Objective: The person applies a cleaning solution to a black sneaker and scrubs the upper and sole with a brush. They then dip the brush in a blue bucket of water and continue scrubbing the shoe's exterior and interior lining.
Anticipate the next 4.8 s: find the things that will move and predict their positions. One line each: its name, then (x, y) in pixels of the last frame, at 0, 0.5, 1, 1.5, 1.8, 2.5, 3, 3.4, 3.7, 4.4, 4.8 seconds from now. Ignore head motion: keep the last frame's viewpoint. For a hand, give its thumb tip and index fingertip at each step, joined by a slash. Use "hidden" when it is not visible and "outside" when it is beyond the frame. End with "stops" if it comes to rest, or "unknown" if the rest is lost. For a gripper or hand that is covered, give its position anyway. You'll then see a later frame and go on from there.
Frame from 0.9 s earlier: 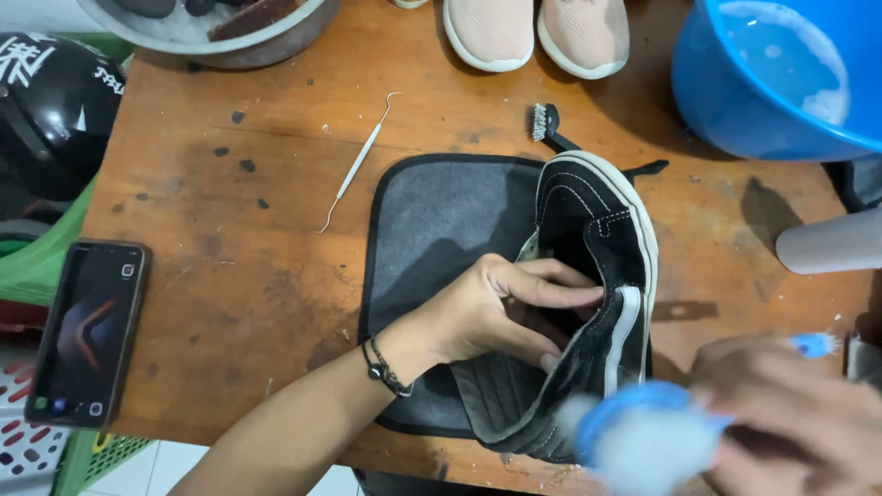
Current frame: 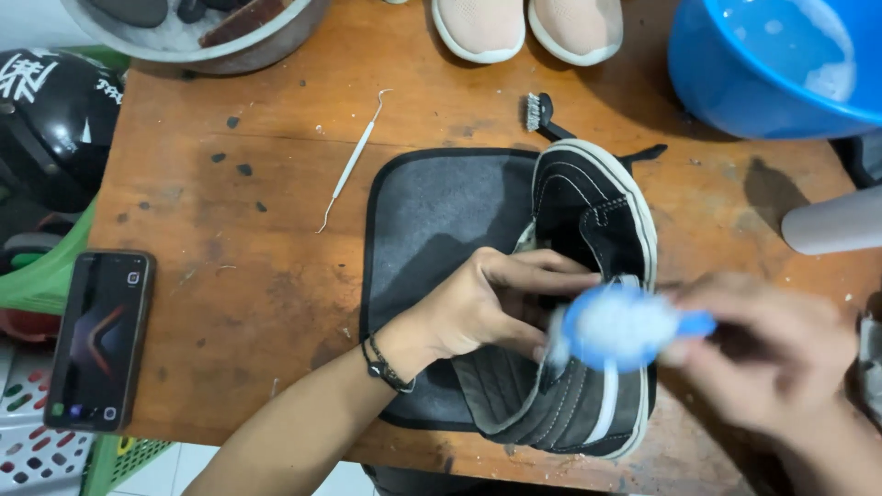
black high-top sneaker: (590, 276) (589, 297) stops
blue scrub brush with white bristles: (655, 327) (658, 371) (661, 374) (658, 378) (652, 373) (684, 321) (701, 311) (678, 304) (687, 283) (655, 328) (704, 275)
left hand: (548, 358)/(589, 286) (547, 364)/(579, 276) (547, 369)/(579, 276) (550, 371)/(579, 277) (550, 371)/(583, 275) (552, 372)/(583, 275) (550, 341)/(600, 292) (570, 318)/(586, 292) (568, 326)/(577, 318) (565, 321)/(569, 316) (570, 325)/(576, 318)
right hand: (662, 357)/(678, 307) (691, 364)/(681, 359) (690, 362)/(677, 363) (685, 373)/(672, 370) (680, 366)/(665, 360) (704, 336)/(687, 330) (731, 305)/(717, 305) (702, 295)/(684, 289) (711, 285)/(693, 280) (697, 309)/(683, 310) (736, 281)/(722, 291)

